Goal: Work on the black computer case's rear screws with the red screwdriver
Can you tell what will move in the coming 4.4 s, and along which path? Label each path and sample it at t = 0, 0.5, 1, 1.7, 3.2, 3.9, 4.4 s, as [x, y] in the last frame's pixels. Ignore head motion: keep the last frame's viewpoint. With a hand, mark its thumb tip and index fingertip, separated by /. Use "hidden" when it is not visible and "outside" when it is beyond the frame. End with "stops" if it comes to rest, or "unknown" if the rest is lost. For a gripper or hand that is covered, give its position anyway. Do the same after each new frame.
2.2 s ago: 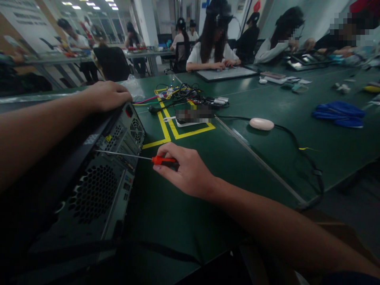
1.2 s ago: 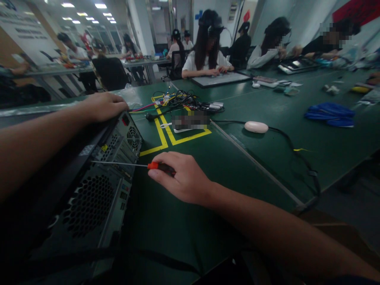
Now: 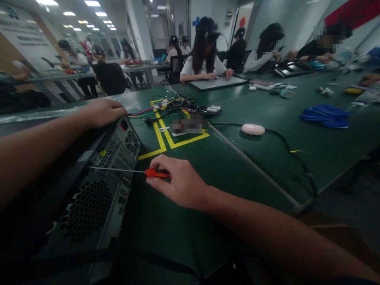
left hand: [126, 109]/[123, 115] [126, 108]/[123, 115] [117, 99]/[120, 94] [116, 104]/[120, 103] [118, 104]/[122, 103] [119, 102]/[124, 96] [119, 101]/[122, 93]

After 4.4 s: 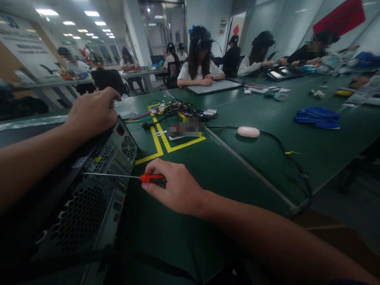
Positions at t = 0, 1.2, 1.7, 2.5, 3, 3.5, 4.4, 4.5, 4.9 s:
left hand: [116, 108]/[120, 100] [121, 112]/[116, 117] [120, 111]/[117, 114] [119, 111]/[113, 115] stops

